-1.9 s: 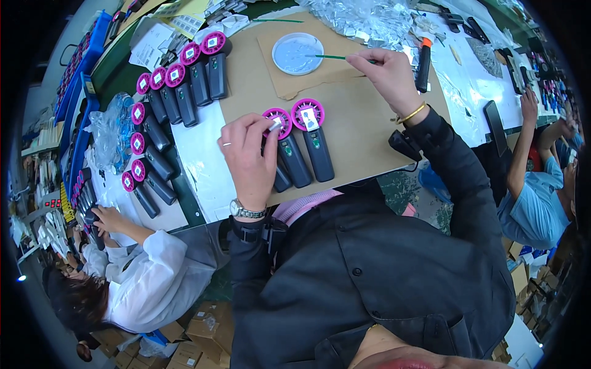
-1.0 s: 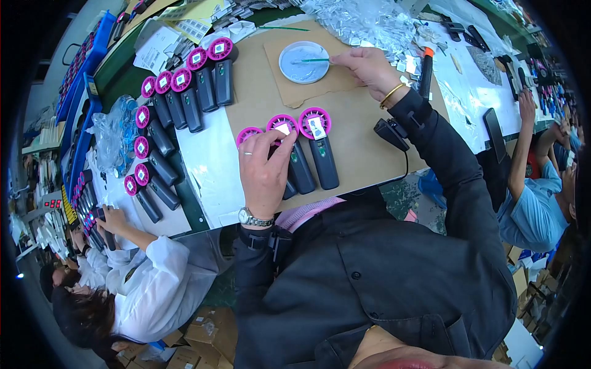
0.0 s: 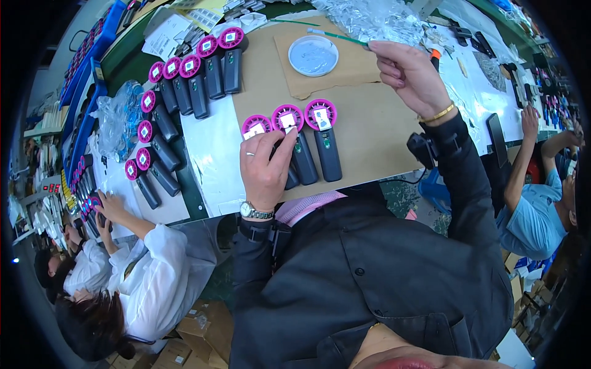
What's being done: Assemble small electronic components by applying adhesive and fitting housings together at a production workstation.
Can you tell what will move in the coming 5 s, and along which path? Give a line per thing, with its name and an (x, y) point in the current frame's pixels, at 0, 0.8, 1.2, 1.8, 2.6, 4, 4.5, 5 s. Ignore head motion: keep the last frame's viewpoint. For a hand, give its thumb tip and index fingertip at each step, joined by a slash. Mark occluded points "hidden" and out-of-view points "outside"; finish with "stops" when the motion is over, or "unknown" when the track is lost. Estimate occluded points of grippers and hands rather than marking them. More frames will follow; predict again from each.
green applicator stick: (341, 37) (305, 128) (309, 129) (314, 138) (341, 56) (346, 41) (327, 45) (280, 123)
left hand: (287, 145)/(292, 132) (291, 145)/(290, 135) (289, 146)/(289, 136) (287, 140)/(278, 136) (256, 143)/(242, 133) (265, 148)/(264, 138) (265, 153)/(265, 140) (264, 153)/(264, 141)
right hand: (375, 46)/(365, 49) (340, 145)/(325, 136) (347, 144)/(331, 135) (347, 147)/(337, 140) (355, 57)/(358, 55) (371, 47)/(368, 51) (363, 50)/(352, 55) (305, 123)/(300, 115)

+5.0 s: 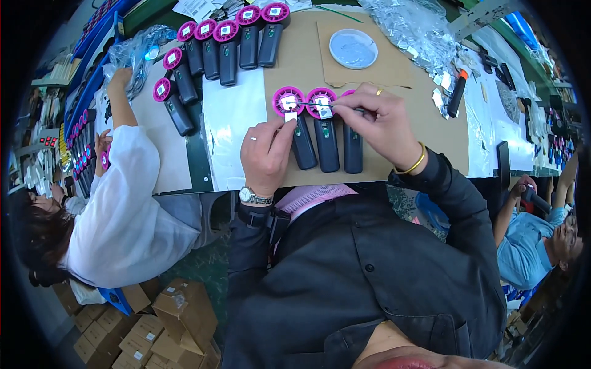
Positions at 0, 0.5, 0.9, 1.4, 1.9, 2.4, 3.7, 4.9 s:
green applicator stick: (315, 104) (307, 114) (312, 118) (329, 118) (367, 64) stops
small square metal plate: hidden hidden hidden hidden hidden (443, 101) (347, 105) (345, 103)
left hand: (287, 133)/(291, 120) (287, 131)/(288, 121) (286, 129)/(286, 121) (289, 126)/(274, 126) (288, 134)/(279, 135) (304, 133)/(298, 128) (348, 126)/(345, 75) (347, 124)/(344, 80)
right hand: (340, 109)/(336, 101) (342, 134)/(325, 120) (347, 136)/(335, 122) (348, 129)/(343, 118) (381, 75)/(384, 70) (440, 101)/(446, 98) (353, 98)/(355, 97) (348, 102)/(351, 91)

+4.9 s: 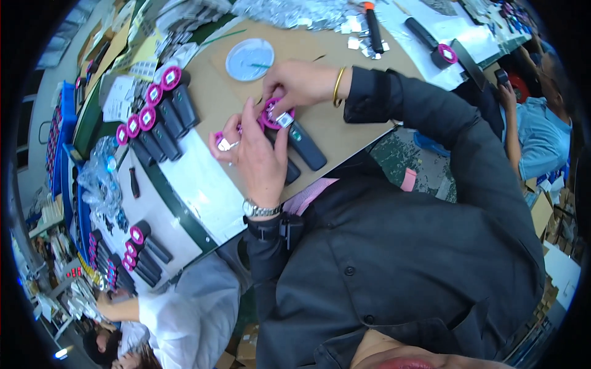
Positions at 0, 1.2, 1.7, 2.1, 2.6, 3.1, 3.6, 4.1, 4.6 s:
small square metal plate: hidden hidden hidden hidden hidden (322, 33) (219, 147) (223, 147) (226, 146)
left hand: (286, 129)/(252, 98) (264, 143)/(226, 119) (263, 142)/(222, 119) (262, 143)/(224, 120) (227, 160)/(200, 148) (235, 162)/(202, 150) (247, 159)/(204, 140) (244, 157)/(201, 139) (243, 157)/(201, 139)
right hand: (277, 108)/(274, 97) (248, 121)/(249, 114) (252, 122)/(255, 115) (253, 117)/(248, 105) (342, 25)/(348, 22) (330, 29)/(330, 25) (224, 135)/(221, 130) (227, 136)/(225, 131) (230, 137)/(223, 125)

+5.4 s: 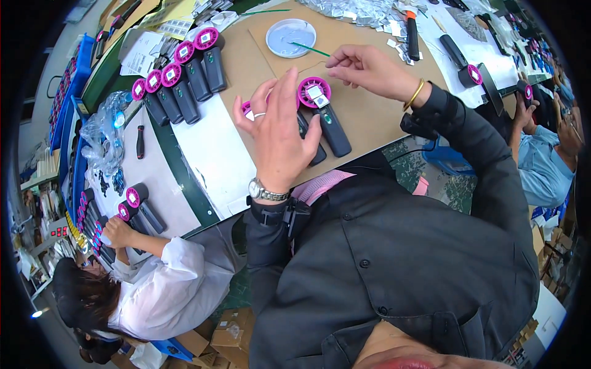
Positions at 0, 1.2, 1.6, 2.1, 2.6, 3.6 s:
cloth-wrapped hammer with orange and black handle: (412, 23) (412, 23) (412, 23) (412, 23) (412, 23) (432, 15)
black handheld fan with pink grille: (325, 113) (339, 124) (346, 124) (349, 126) (337, 113) (343, 108)
small square metal plate: (314, 92) (334, 107) (340, 111) (345, 113) (333, 92) (347, 91)
left hand: (313, 120)/(293, 70) (327, 121)/(309, 76) (332, 121)/(319, 85) (344, 121)/(331, 89) (330, 107)/(314, 76) (349, 122)/(325, 74)
right hand: (330, 76)/(327, 68) (334, 111)/(315, 80) (339, 118)/(327, 83) (343, 120)/(352, 88) (331, 96)/(338, 75) (432, 21)/(425, 20)

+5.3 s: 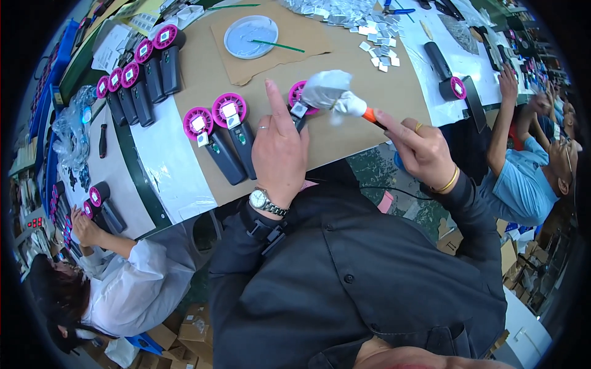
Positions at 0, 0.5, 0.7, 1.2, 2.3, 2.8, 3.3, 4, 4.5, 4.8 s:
cloth-wrapped hammer with orange and black handle: (369, 114) (402, 111) (392, 111) (380, 116) (431, 97) (428, 135) (406, 144) (435, 159) (431, 142) (428, 144)
black handheld fan with pink grille: (296, 117) (297, 118) (301, 120) (303, 120) (319, 126) (324, 111) stops
small square metal plate: hidden (306, 99) (311, 102) hidden (336, 117) (340, 126) (340, 125) stops
left hand: (302, 130)/(267, 81) (299, 130)/(267, 82) (299, 134)/(269, 83) (302, 134)/(272, 81) (306, 141)/(299, 79) (306, 107)/(337, 79) (296, 105)/(325, 73) (300, 104)/(327, 71) stops
right hand: (403, 132)/(387, 109) (416, 132)/(405, 103) (413, 131)/(400, 107) (405, 134)/(388, 114) (438, 121)/(434, 92) (436, 149)/(434, 127) (425, 158)/(412, 139) (437, 163)/(437, 150) (440, 158)/(437, 137) (437, 159)/(434, 139)

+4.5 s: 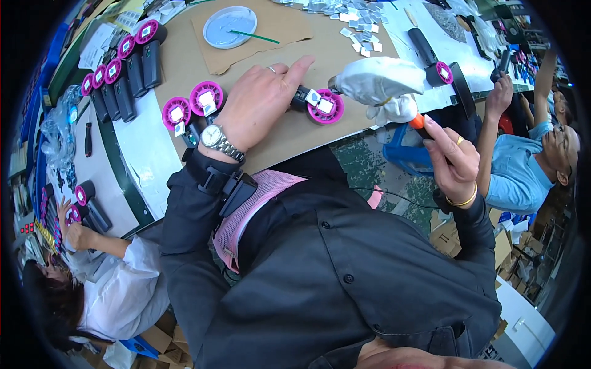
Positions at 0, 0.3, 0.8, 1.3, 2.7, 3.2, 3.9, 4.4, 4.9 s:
cloth-wrapped hammer with orange and black handle: (416, 121) (414, 124) (411, 116) (391, 22) (375, 15) stops
black handheld fan with pink grille: (305, 97) (304, 97) (305, 96) (311, 101) (297, 107) (298, 110) (298, 108) stops
small square metal plate: (325, 106) (325, 107) (328, 107) (330, 83) hidden hidden hidden hidden hidden
left hand: (281, 90)/(308, 57) (282, 92)/(310, 57) (280, 91)/(309, 56) (306, 122)/(298, 66) (289, 96)/(284, 41) (295, 98)/(291, 42) (236, 102)/(221, 53) (207, 122)/(188, 77) (210, 115)/(187, 73)
right hand: (429, 141)/(424, 117) (425, 142)/(420, 120) (419, 138)/(417, 110) (401, 27)/(390, 19) (311, 87)/(305, 74) (305, 86)/(304, 74) (290, 83)/(286, 65) (224, 109)/(214, 96) (223, 98)/(214, 89)

